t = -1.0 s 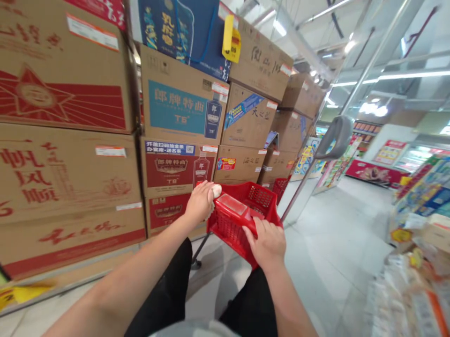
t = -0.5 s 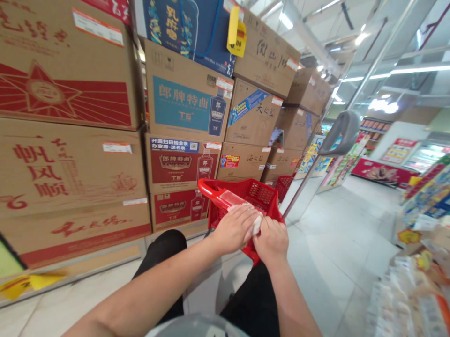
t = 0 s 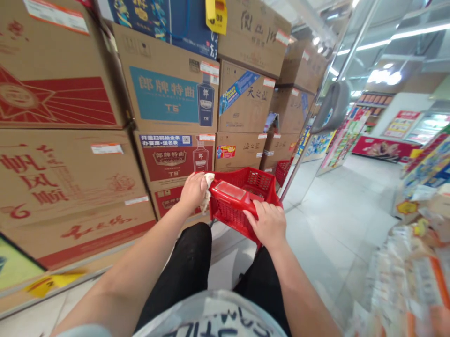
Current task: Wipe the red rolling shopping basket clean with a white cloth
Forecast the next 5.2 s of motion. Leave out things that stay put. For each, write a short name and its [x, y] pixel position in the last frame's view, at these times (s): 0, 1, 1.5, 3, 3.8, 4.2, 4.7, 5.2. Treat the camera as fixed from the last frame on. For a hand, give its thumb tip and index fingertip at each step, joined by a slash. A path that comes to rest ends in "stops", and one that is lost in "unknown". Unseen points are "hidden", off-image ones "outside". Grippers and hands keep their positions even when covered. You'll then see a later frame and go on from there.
white cloth: [208, 182] [251, 200] [252, 200] [227, 191] [245, 198] [245, 199] [240, 196] [236, 193]
left hand: [205, 180]/[209, 178] [252, 201]/[255, 196] [249, 204]/[254, 197] [224, 192]/[230, 186] [244, 197]/[247, 193] [242, 198]/[244, 192] [238, 198]/[242, 190] [236, 195]/[239, 189]

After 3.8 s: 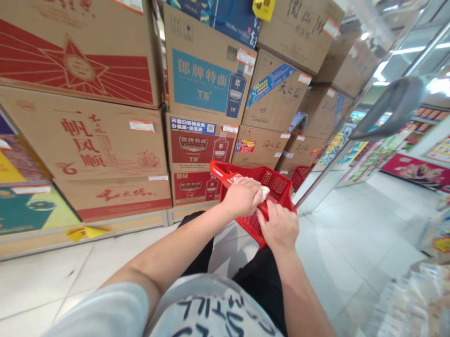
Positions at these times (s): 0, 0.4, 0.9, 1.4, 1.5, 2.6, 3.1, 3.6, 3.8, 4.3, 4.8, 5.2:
white cloth: [263, 193] [263, 195] [259, 190] [255, 187] [264, 196] [262, 189] [269, 196] [266, 191] [266, 192] [264, 183] [266, 188] [263, 189]
left hand: [263, 192]/[265, 189] [261, 192]/[263, 187] [257, 192]/[261, 185] [255, 188]/[258, 183] [260, 193]/[263, 187] [263, 189]/[263, 189] [266, 197]/[271, 191] [266, 192]/[267, 191] [266, 189]/[264, 191] [265, 182]/[259, 187] [271, 185]/[262, 189] [261, 187]/[262, 185]

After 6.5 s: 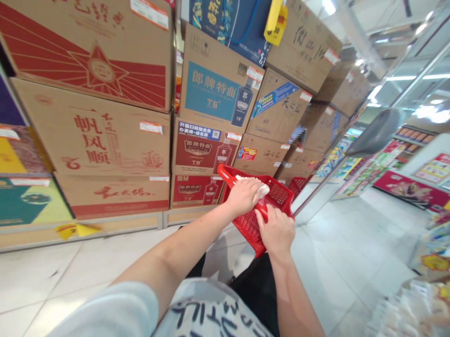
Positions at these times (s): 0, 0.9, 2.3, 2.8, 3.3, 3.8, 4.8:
white cloth: [263, 190] [258, 186] hidden [261, 200] [258, 197] [259, 191] [257, 191]
left hand: [260, 190]/[263, 183] [259, 179]/[255, 189] unknown
right hand: [259, 211]/[268, 205] [259, 210]/[268, 205] [260, 213]/[268, 207] [258, 216]/[267, 210] [258, 215]/[267, 209] [261, 212]/[269, 207] [265, 201]/[277, 185]

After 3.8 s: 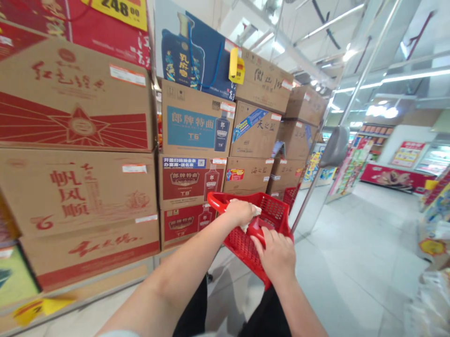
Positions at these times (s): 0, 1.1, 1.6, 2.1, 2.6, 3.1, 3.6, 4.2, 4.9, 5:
white cloth: [252, 213] [249, 213] [239, 221] [247, 209] [247, 222] [255, 231] [258, 232] [243, 217] [244, 212] [243, 211]
red rolling shopping basket: [255, 229] [252, 228] [252, 224] [253, 224] [253, 225] [258, 215] [258, 211] stops
left hand: [255, 211]/[250, 214] [250, 199]/[255, 203] [240, 184]/[241, 190] unknown
right hand: [256, 235]/[263, 227] [258, 223]/[266, 204] [254, 223]/[248, 218] [249, 215]/[252, 209] [254, 231]/[250, 220] [266, 235]/[260, 213] [266, 234]/[256, 214] [245, 220]/[236, 216] [245, 225]/[234, 220] [243, 226]/[232, 222]

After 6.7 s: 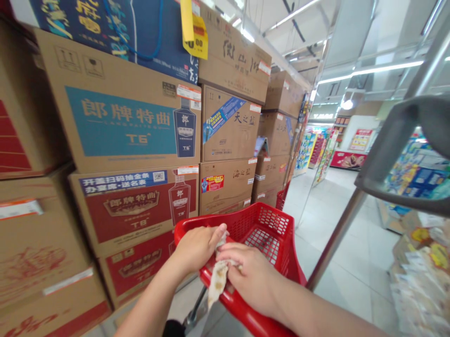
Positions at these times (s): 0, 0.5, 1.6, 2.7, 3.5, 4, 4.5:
white cloth: [219, 274] [217, 278] [225, 262] [218, 266] [224, 263] [214, 275] [206, 269]
red rolling shopping basket: [248, 260] [256, 266] [264, 282] [261, 284] [263, 280] [263, 282] [257, 282]
left hand: [224, 228]/[223, 241] [228, 222]/[226, 238] [231, 218]/[228, 236] [218, 219]/[216, 235] [221, 226]/[214, 236] [218, 224]/[211, 236] [213, 225]/[207, 235]
right hand: [229, 266]/[212, 265] [226, 271]/[211, 275] [218, 291]/[204, 276] [219, 288]/[205, 274] [219, 290]/[206, 276] [210, 305]/[198, 287] [203, 292]/[189, 287]

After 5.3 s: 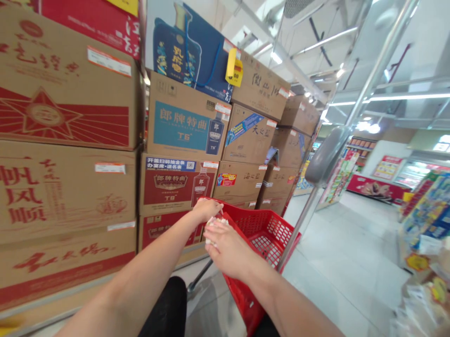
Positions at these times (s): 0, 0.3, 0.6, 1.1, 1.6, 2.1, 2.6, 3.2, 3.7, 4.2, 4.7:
white cloth: [214, 227] [219, 220] [222, 220] [217, 225] [219, 220] [216, 225] [219, 220] [218, 222] [212, 229] [219, 226] [234, 242]
red rolling shopping basket: [253, 253] [255, 245] [253, 249] [251, 251] [249, 248] [250, 249] [249, 248] [249, 249] [249, 249] [250, 249] [247, 244]
left hand: [223, 204]/[219, 214] [223, 203]/[220, 212] [223, 203]/[220, 213] [220, 205]/[216, 215] [219, 204]/[215, 214] [219, 204]/[214, 215] [218, 204]/[215, 214] [218, 205]/[214, 215] [218, 205]/[214, 215] [211, 198]/[218, 205] [222, 231]/[230, 225]
right hand: [207, 244]/[201, 234] [214, 233]/[208, 224] [217, 231]/[212, 221] [211, 237]/[205, 229] [213, 231]/[209, 225] [210, 235]/[205, 229] [212, 231]/[207, 226] [212, 234]/[205, 228] [210, 238]/[198, 237] [216, 239]/[205, 235] [232, 269]/[219, 250]

